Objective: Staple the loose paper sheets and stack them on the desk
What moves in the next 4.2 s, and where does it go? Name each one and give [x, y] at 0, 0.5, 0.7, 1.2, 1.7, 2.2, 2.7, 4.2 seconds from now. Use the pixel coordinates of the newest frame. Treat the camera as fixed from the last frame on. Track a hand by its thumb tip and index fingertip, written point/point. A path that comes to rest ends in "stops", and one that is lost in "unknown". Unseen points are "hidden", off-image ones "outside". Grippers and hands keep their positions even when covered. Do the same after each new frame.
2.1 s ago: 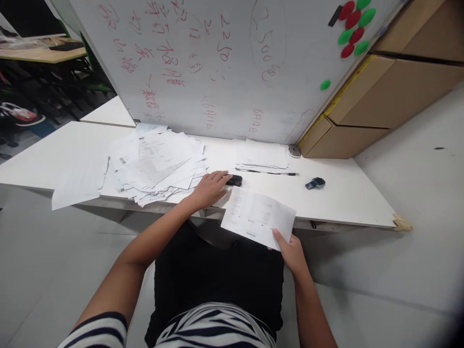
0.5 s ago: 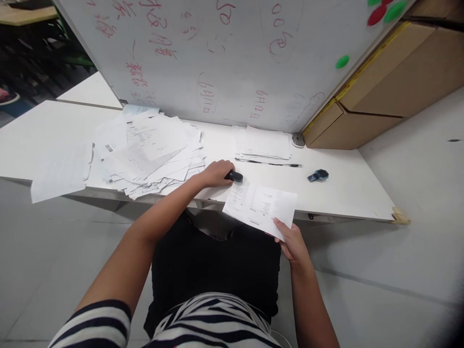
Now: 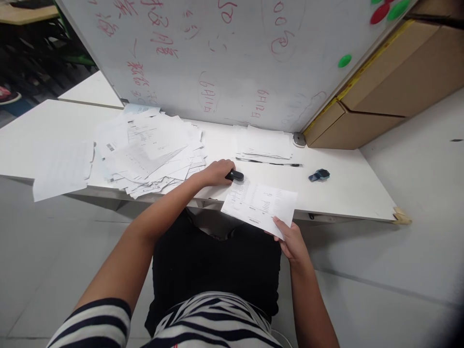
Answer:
printed paper sheets with tables: [260, 207] [259, 207] [258, 207] [258, 206] [258, 204] [258, 205] [257, 208] [273, 209]
left hand: [230, 182]/[233, 175] [229, 182]/[233, 175] [229, 184]/[234, 176] [255, 161]/[245, 158] [254, 167]/[247, 156] [252, 169]/[250, 158] [240, 156]/[241, 157] [235, 178]/[232, 173]
right hand: [273, 217]/[270, 215] [271, 217]/[270, 215] [271, 217]/[269, 215] [270, 216]/[269, 216] [272, 215]/[271, 217] [270, 215]/[269, 217] [274, 220]/[272, 213] [294, 228]/[297, 214]

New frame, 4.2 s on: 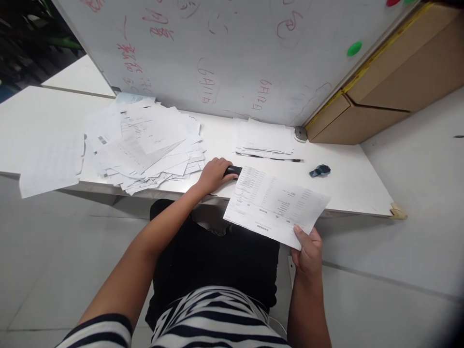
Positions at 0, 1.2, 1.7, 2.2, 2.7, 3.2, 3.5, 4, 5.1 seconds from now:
printed paper sheets with tables: [274, 206] [271, 206] [271, 205] [273, 202] [271, 133] [270, 136] stops
printed paper sheets with dark corner: [150, 131] [150, 131] [150, 131] [150, 131] [150, 131] [150, 131] [150, 131] [150, 131] [147, 153]
left hand: [235, 174]/[232, 169] [234, 173]/[231, 168] [231, 166]/[227, 162] [232, 167]/[227, 163] [240, 176]/[232, 168] [239, 176]/[232, 169] [238, 175]/[232, 168] [187, 151]/[179, 138] [112, 173]/[121, 170]
right hand: [295, 225]/[298, 211] [291, 225]/[295, 211] [292, 224]/[295, 210] [291, 220]/[292, 209] [284, 143]/[287, 143] [278, 144]/[298, 129] [251, 176]/[254, 160] [250, 176]/[250, 161] [252, 175]/[252, 163]

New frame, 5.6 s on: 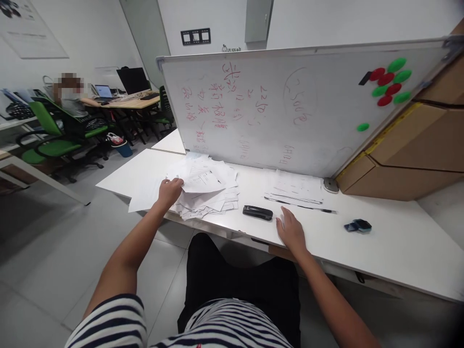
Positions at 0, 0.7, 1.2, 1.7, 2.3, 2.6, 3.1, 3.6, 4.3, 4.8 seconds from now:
printed paper sheets with dark corner: [199, 179] [201, 183] [205, 181] [214, 192] [256, 231] [254, 224] [251, 224] [256, 223] [257, 216] [250, 216]
left hand: [177, 186]/[182, 185] [185, 185]/[187, 181] [202, 187]/[194, 171] [201, 196]/[200, 196] [237, 224]/[238, 222] [231, 211]/[230, 210] [224, 210]/[224, 212] [230, 213]/[230, 205] [240, 217]/[240, 213] [240, 216]/[240, 212]
right hand: [279, 219]/[281, 207] [279, 218]/[280, 207] [279, 218]/[281, 207] [280, 218]/[281, 207] [275, 236]/[270, 233] [280, 233]/[275, 236] [277, 228]/[274, 227] [284, 225]/[280, 228] [282, 223]/[283, 218] [265, 229]/[264, 225]

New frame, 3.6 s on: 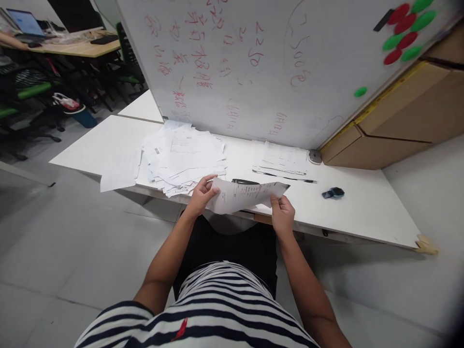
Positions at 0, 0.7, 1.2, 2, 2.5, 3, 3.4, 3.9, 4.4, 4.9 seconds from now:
printed paper sheets with dark corner: [245, 195] [245, 189] [239, 189] [239, 198] [249, 201] [296, 227] [279, 221] [273, 221] stops
left hand: [218, 188]/[218, 178] [229, 190]/[228, 186] [229, 190]/[228, 186] [220, 200]/[224, 197] [236, 203]/[236, 198] [253, 190]/[253, 177] [250, 194]/[250, 186] stops
right hand: [272, 196]/[268, 198] [271, 194]/[271, 189] [253, 200]/[252, 197] [251, 208]/[248, 202] [261, 219]/[257, 215] [305, 241]/[304, 237] [296, 234]/[294, 230] [289, 234]/[287, 229] stops

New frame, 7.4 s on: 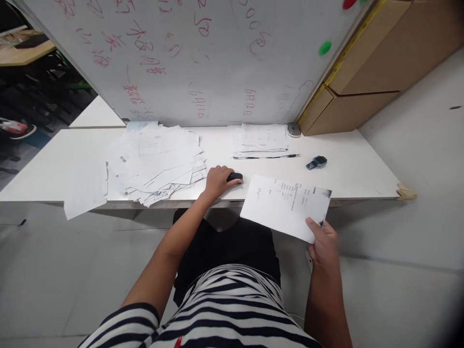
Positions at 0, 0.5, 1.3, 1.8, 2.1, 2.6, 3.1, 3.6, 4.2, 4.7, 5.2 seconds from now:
printed paper sheets with dark corner: [286, 206] [277, 210] [273, 210] [276, 138] [262, 140] stops
left hand: [241, 181]/[233, 175] [237, 179]/[233, 174] [236, 178]/[232, 174] [241, 179]/[231, 175] [242, 181]/[230, 176] [240, 179]/[234, 172] [186, 162]/[181, 153] [180, 163]/[175, 154] [160, 160]/[163, 152] [174, 167]/[171, 163] [167, 163]/[159, 162]
right hand: [306, 216]/[306, 210] [299, 217]/[298, 207] [297, 216]/[295, 208] [292, 142]/[293, 141] [272, 140]/[280, 125] [251, 174]/[254, 160] [247, 177]/[249, 162] [247, 177]/[248, 164] stops

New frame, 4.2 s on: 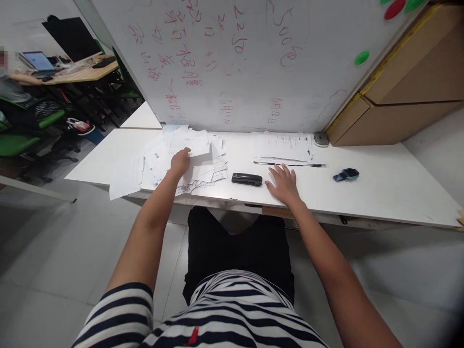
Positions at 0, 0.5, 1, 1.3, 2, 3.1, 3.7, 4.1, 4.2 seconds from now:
left hand: [188, 157]/[191, 151] [199, 165]/[196, 162] [193, 161]/[186, 159] [183, 163]/[179, 163] [180, 155]/[181, 153] [188, 158]/[191, 152] [194, 156]/[190, 150] [200, 156]/[199, 150] [200, 155]/[203, 150]

